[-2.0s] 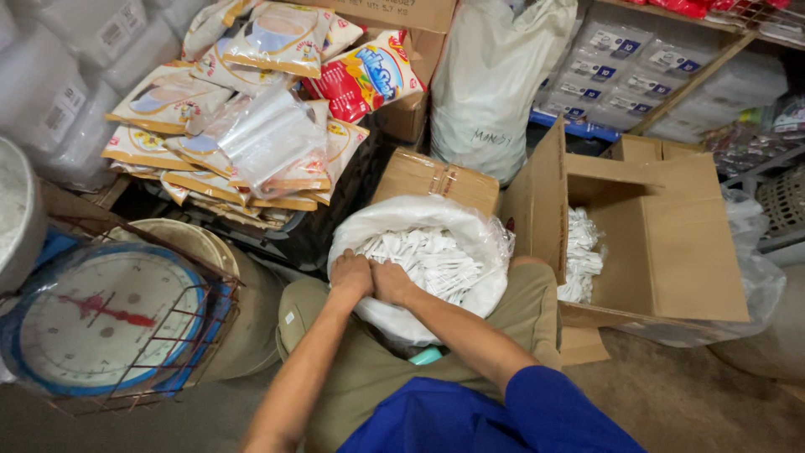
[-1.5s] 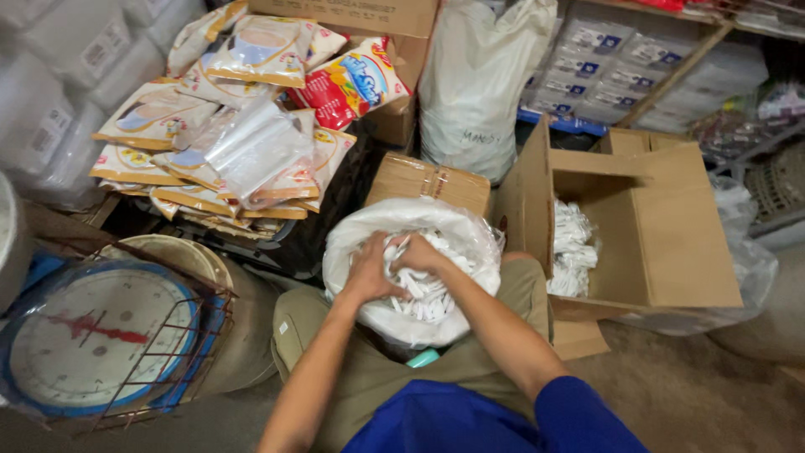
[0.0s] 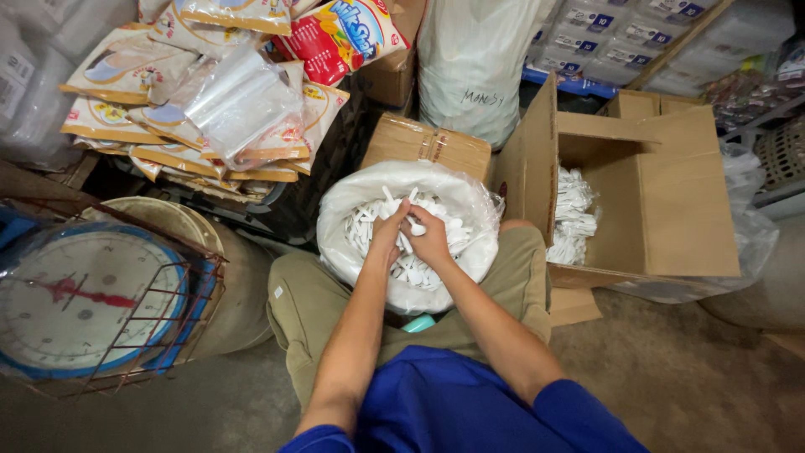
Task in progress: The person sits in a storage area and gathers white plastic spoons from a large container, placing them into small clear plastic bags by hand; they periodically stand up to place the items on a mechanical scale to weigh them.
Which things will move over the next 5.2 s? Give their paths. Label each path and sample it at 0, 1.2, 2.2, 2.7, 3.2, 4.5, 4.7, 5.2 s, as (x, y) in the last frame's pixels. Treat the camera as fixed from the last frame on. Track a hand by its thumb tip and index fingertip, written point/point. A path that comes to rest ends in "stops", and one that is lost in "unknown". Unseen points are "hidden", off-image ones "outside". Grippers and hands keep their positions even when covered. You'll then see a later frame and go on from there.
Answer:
small clear plastic bag of white spoons: (475, 201) (475, 201) (475, 201) (475, 201) (475, 201) (460, 206) (433, 207) (401, 209)
bunch of white plastic spoons: (407, 224) (405, 202) (422, 204) (415, 197) (426, 199) (458, 214) (428, 208) hidden
left hand: (402, 202)/(407, 203) (419, 196)/(410, 184) (423, 231)/(420, 206) (416, 215)/(409, 192) (413, 191)/(412, 186) (448, 217)/(460, 180) (424, 214)/(436, 180) (391, 188)/(384, 164)
right hand: (401, 225)/(404, 209) (440, 191)/(420, 183) (414, 193)/(419, 189) (426, 186)/(425, 183) (432, 191)/(435, 187) (449, 216)/(454, 201) (426, 224)/(424, 196) (416, 200)/(423, 184)

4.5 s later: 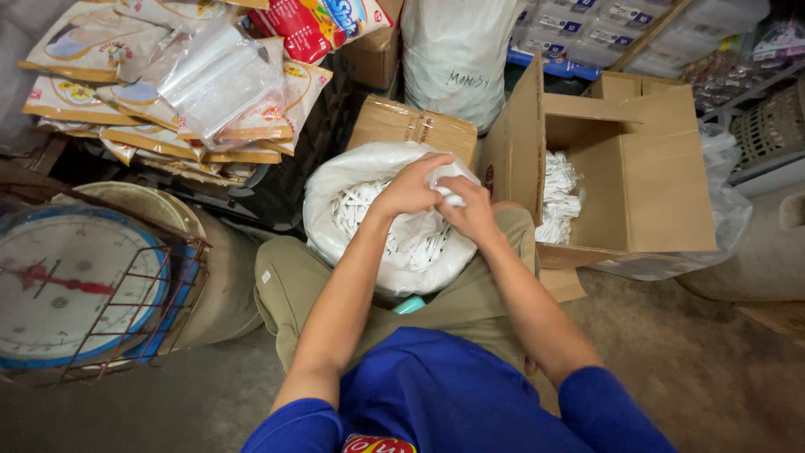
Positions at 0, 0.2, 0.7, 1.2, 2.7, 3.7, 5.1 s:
small clear plastic bag of white spoons: (453, 180) (427, 181) (395, 182) (401, 204) (425, 181) (425, 181) (460, 187)
bunch of white plastic spoons: (449, 194) (419, 189) hidden hidden hidden hidden hidden
bunch of white plastic spoons: hidden hidden hidden hidden (343, 210) (401, 177) (487, 165)
left hand: (439, 197)/(451, 160) (415, 194)/(427, 160) (382, 167)/(375, 142) (367, 171)/(380, 172) (344, 179)/(333, 166) (419, 180)/(414, 182) (449, 169)/(425, 177)
right hand: (440, 196)/(445, 181) (417, 204)/(415, 177) (407, 181)/(414, 165) (443, 169)/(433, 168) (357, 217)/(347, 213) (400, 160)/(407, 158) (497, 161)/(504, 158)

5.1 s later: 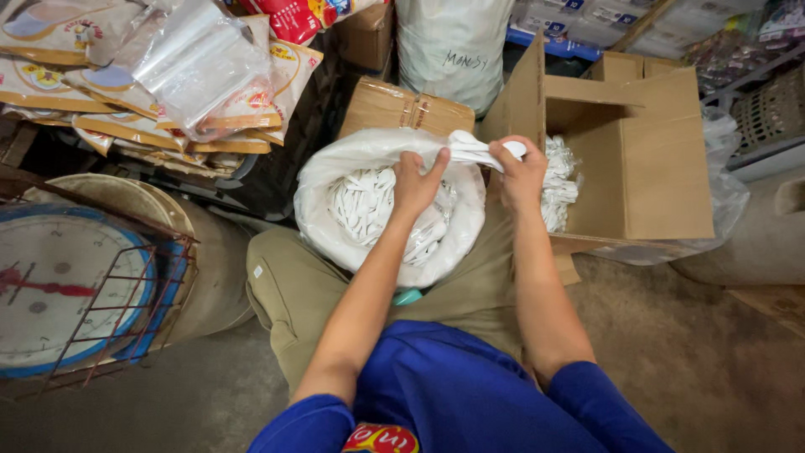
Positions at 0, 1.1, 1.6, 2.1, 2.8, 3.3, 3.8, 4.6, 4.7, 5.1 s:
small clear plastic bag of white spoons: (455, 176) (424, 180) (412, 189) (415, 180) outside outside outside stops
small bunch of white plastic spoons: hidden hidden hidden hidden hidden hidden hidden (403, 244) (405, 244) (409, 208)
left hand: (443, 156)/(417, 164) (414, 190)/(423, 155) (377, 168)/(386, 168) (391, 164)/(372, 150) outside outside outside (391, 248)/(394, 232) (394, 256)/(393, 241) (415, 225)/(409, 203)
right hand: (492, 147)/(500, 144) (429, 196)/(431, 147) (448, 140)/(442, 138) (446, 151)/(426, 146) outside outside outside (418, 255)/(398, 229) (424, 248)/(413, 239) (415, 226)/(403, 210)

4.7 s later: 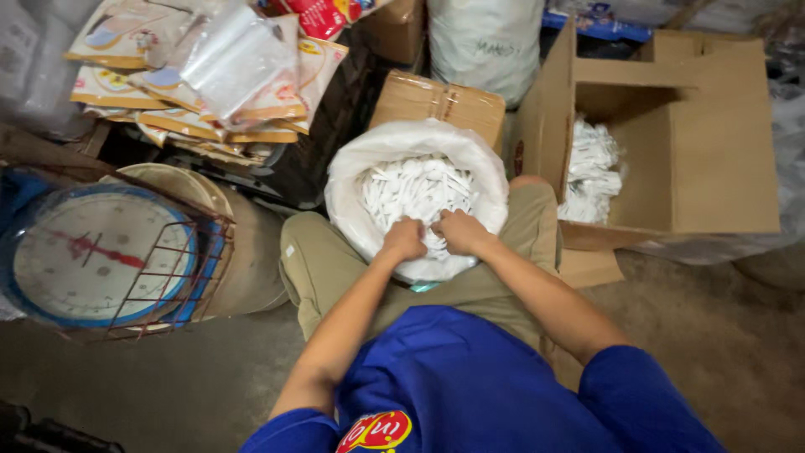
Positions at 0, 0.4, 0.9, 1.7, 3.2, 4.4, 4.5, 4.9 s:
small bunch of white plastic spoons: (433, 237) (436, 201) (441, 183) (81, 40) hidden hidden hidden hidden
left hand: (421, 248)/(421, 234) (442, 218)/(437, 197) (447, 211)/(428, 181) (73, 69)/(46, 53) outside (98, 225)/(56, 215) outside outside
right hand: (451, 242)/(440, 233) (440, 218)/(429, 203) (442, 181)/(446, 174) outside outside (112, 135)/(109, 123) outside outside

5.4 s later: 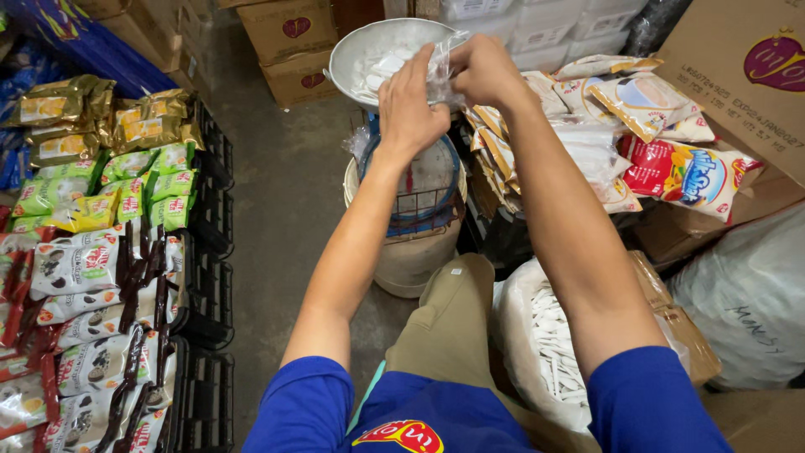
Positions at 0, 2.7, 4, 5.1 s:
small clear plastic bag of white spoons: (409, 76) (643, 90) (611, 402) (603, 403)
left hand: (435, 107)/(427, 43) (668, 99)/(638, 69) (591, 427)/(628, 392) (608, 405)/(621, 400)
right hand: (459, 85)/(453, 75) (618, 159)/(707, 81) (608, 400)/(623, 391) (609, 419)/(608, 432)

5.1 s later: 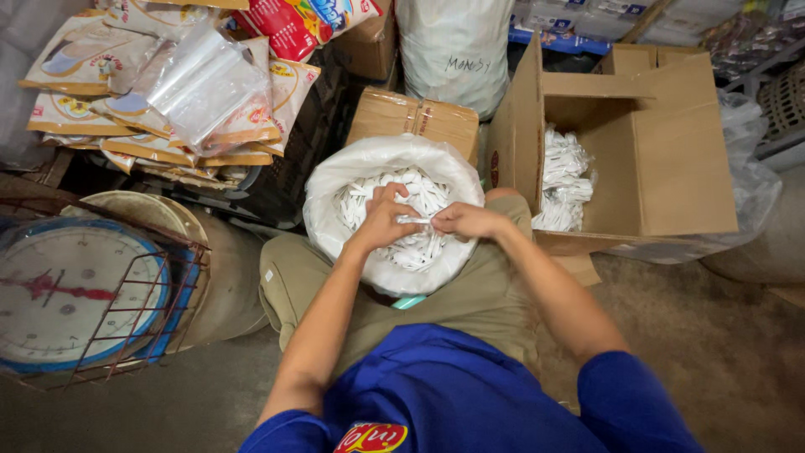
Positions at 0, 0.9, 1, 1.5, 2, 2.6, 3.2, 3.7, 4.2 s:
small clear plastic bag of white spoons: (415, 229) (401, 222) (402, 228) (401, 219) (396, 229) (401, 230) (409, 235) (400, 202) (464, 158)
left hand: (416, 228)/(417, 216) (398, 216)/(399, 204) (398, 207)/(399, 192) (392, 202)/(396, 196) (392, 208)/(392, 204) (395, 205)/(375, 202) (398, 217)/(393, 203) (396, 205)/(367, 178) (464, 158)/(454, 149)
right hand: (431, 228)/(440, 234) (408, 205)/(406, 205) (413, 202)/(410, 205) (399, 207)/(407, 196) (402, 208)/(402, 200) (403, 208)/(404, 203) (398, 209)/(411, 209) (405, 229)/(409, 179) (469, 165)/(484, 136)

